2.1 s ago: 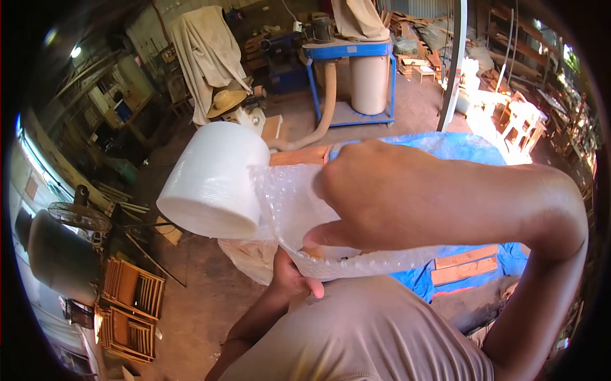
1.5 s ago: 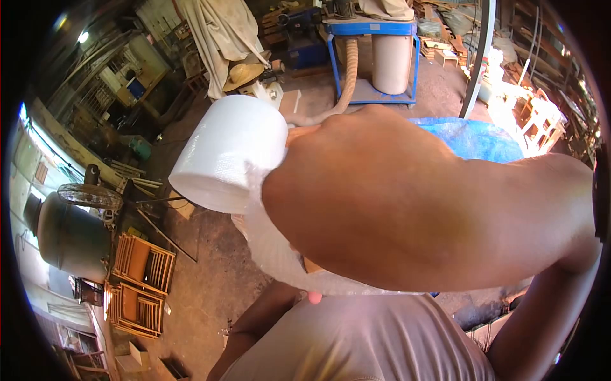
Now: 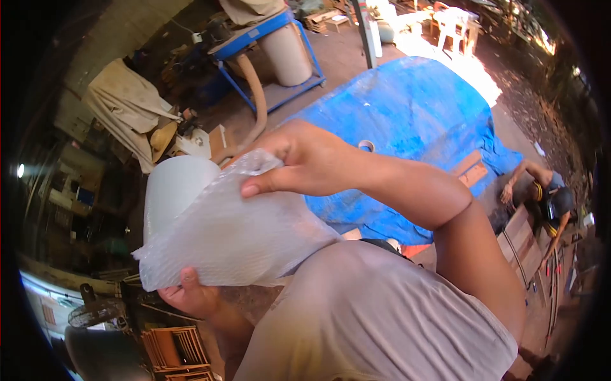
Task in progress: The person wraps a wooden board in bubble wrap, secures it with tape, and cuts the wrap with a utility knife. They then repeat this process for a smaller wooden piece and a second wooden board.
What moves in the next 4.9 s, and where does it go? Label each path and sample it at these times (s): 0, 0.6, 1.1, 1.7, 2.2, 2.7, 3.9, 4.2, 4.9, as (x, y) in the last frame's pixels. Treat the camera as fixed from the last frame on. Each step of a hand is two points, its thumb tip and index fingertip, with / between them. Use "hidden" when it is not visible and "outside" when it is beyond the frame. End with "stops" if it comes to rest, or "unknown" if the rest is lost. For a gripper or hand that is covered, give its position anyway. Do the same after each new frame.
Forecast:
wooden piece in bubble wrap: (239, 238) (252, 248) (228, 232) (299, 197) (296, 192) (249, 206) (223, 208) (219, 228) (218, 262)
blue utility knife: hidden (344, 154) (344, 154) (344, 154) (335, 152) (331, 148) (312, 210) (225, 236) (184, 243)
left hand: (187, 268)/(161, 245) (178, 284)/(152, 260) (153, 259)/(133, 243) (205, 161)/(177, 163) (195, 154)/(165, 162) (157, 192)/(133, 192) (152, 210)/(143, 200) (151, 217)/(143, 210) (153, 229)/(145, 220)
right hand: (245, 191)/(244, 180) (279, 226)/(265, 210) (324, 189)/(328, 184) (346, 157)/(347, 154) (341, 150)/(342, 150) (331, 143)/(327, 140) (315, 232)/(304, 208) (241, 249)/(220, 222) (197, 258)/(201, 234)

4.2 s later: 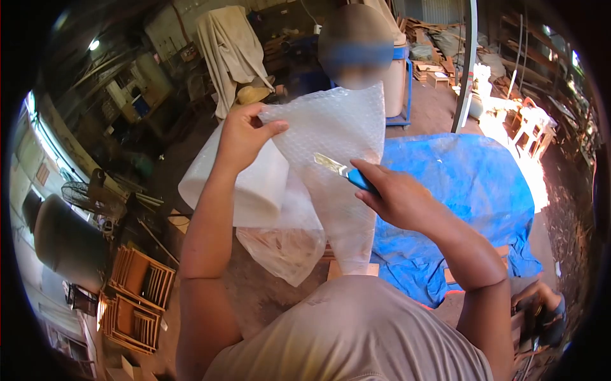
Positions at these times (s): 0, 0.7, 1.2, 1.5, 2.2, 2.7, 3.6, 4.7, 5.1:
wooden piece in bubble wrap: (339, 171) (334, 194) (331, 201) (329, 201) (326, 195) (331, 203) (325, 199) (318, 186) (318, 185)
blue utility knife: (353, 176) (319, 160) (309, 157) (302, 156) (300, 152) (289, 151) (290, 143) (308, 152) (314, 142)
left hand: (284, 127)/(276, 118) (294, 132)/(287, 122) (292, 133)/(284, 126) (285, 133)/(276, 128) (284, 128)/(276, 123) (289, 127)/(279, 122) (291, 125)/(282, 121) (285, 116)/(282, 111) (292, 117)/(287, 113)
right hand: (361, 193)/(357, 162) (328, 176)/(341, 161) (318, 172)/(332, 160) (311, 170)/(325, 158) (310, 166)/(324, 154) (301, 166)/(316, 153) (305, 159)/(321, 159) (316, 168)/(338, 161) (326, 158)/(332, 155)

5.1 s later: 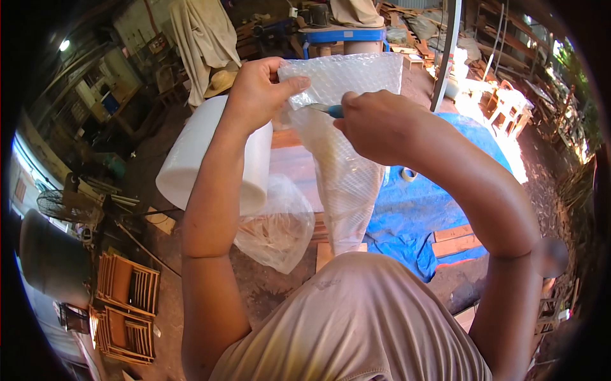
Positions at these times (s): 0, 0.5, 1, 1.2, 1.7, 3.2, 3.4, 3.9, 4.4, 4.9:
wooden piece in bubble wrap: (339, 157) (346, 162) (344, 155) (347, 161) (358, 162) (356, 158) (355, 153) (355, 150) (356, 154) (359, 153)
blue utility knife: (334, 110) (321, 104) (348, 114) (344, 112) (335, 103) (356, 96) (379, 102) (395, 101) (368, 102) (378, 96)
left hand: (311, 82)/(302, 79) (312, 80)/(308, 78) (317, 73)/(310, 72) (313, 72)/(295, 69) (317, 74)/(305, 71) (304, 73)/(292, 71) (301, 73)/(288, 70) (299, 69)/(289, 75) (300, 70)/(292, 76) (302, 70)/(292, 66)
right hand: (351, 126)/(353, 124) (347, 122)/(346, 117) (357, 128)/(374, 125) (354, 126)/(369, 122) (341, 120)/(356, 118) (372, 113)/(375, 109) (383, 113)/(397, 115) (399, 111)/(414, 109) (374, 116)/(389, 111) (379, 108)/(394, 108)

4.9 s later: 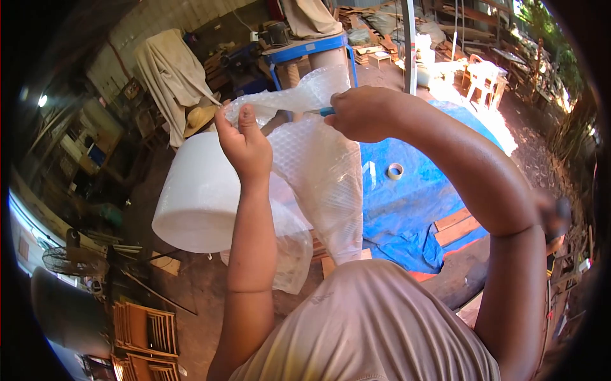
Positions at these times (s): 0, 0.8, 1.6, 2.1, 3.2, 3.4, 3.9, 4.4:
wooden piece in bubble wrap: (320, 171) (324, 165) (322, 165) (321, 167) (344, 155) (349, 153) (378, 166) (360, 177)
blue utility knife: (327, 111) (342, 107) (407, 113) (358, 84) (380, 82) (385, 83) (396, 86) (431, 95)
left hand: (247, 106)/(239, 102) (244, 108)/(238, 109) (240, 105)/(234, 105) (238, 108)/(234, 105) (248, 117)/(240, 115) (248, 121)/(238, 113) (395, 104)/(365, 45) (378, 113)/(367, 113)
right hand: (328, 123)/(347, 118) (349, 122)/(366, 118) (412, 122)/(423, 119) (359, 99)/(366, 87) (361, 101)/(370, 88) (366, 103)/(376, 91) (378, 109)/(383, 91) (422, 109)/(422, 99)

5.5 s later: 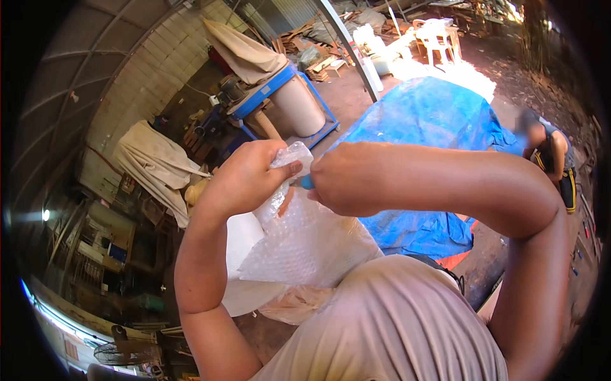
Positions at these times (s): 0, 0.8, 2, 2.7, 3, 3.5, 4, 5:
wooden piece in bubble wrap: (305, 238) (308, 221) (295, 244) (337, 183) (348, 186) (317, 240) (328, 208) (287, 224)
blue utility knife: (306, 182) (336, 145) (390, 195) (407, 151) (407, 141) hidden hidden hidden
narrow strip of bubble wrap: hidden hidden (375, 207) (403, 169) (386, 149) stops
left hand: (299, 168)/(291, 170) (293, 164)/(291, 165) (273, 227)/(287, 202) (352, 156)/(358, 151) (357, 163)/(362, 160) (332, 211)/(327, 208) (328, 248)/(315, 235) (312, 256)/(267, 250)
right hand: (333, 199)/(341, 194) (352, 163)/(374, 153) (380, 193)/(383, 188) (401, 153)/(407, 153) (401, 148)/(410, 147) (365, 156)/(365, 144) (274, 137)/(245, 133) (269, 217)/(265, 208)

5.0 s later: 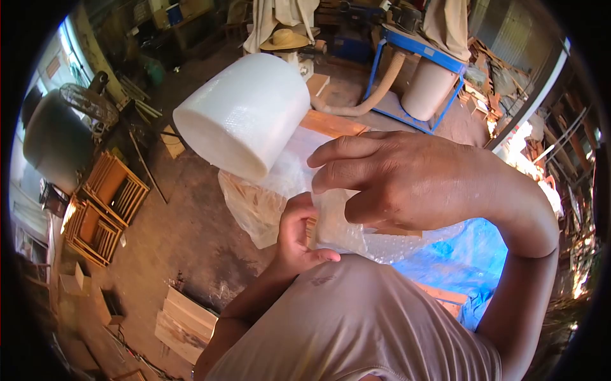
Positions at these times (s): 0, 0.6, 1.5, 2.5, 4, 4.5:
wooden piece in bubble wrap: (368, 233) (381, 226) (360, 217) (362, 205) (368, 213) (368, 208)
left hand: (338, 263)/(311, 205) (329, 253)/(316, 213) (340, 227)/(323, 208) (345, 235)/(343, 206) (310, 204)/(310, 185) (334, 210)/(327, 192)
right hand: (376, 228)/(384, 213) (435, 254)/(446, 228) (391, 238)/(396, 218) (391, 225)/(398, 206) (398, 220)/(397, 207) (389, 215)/(391, 204)

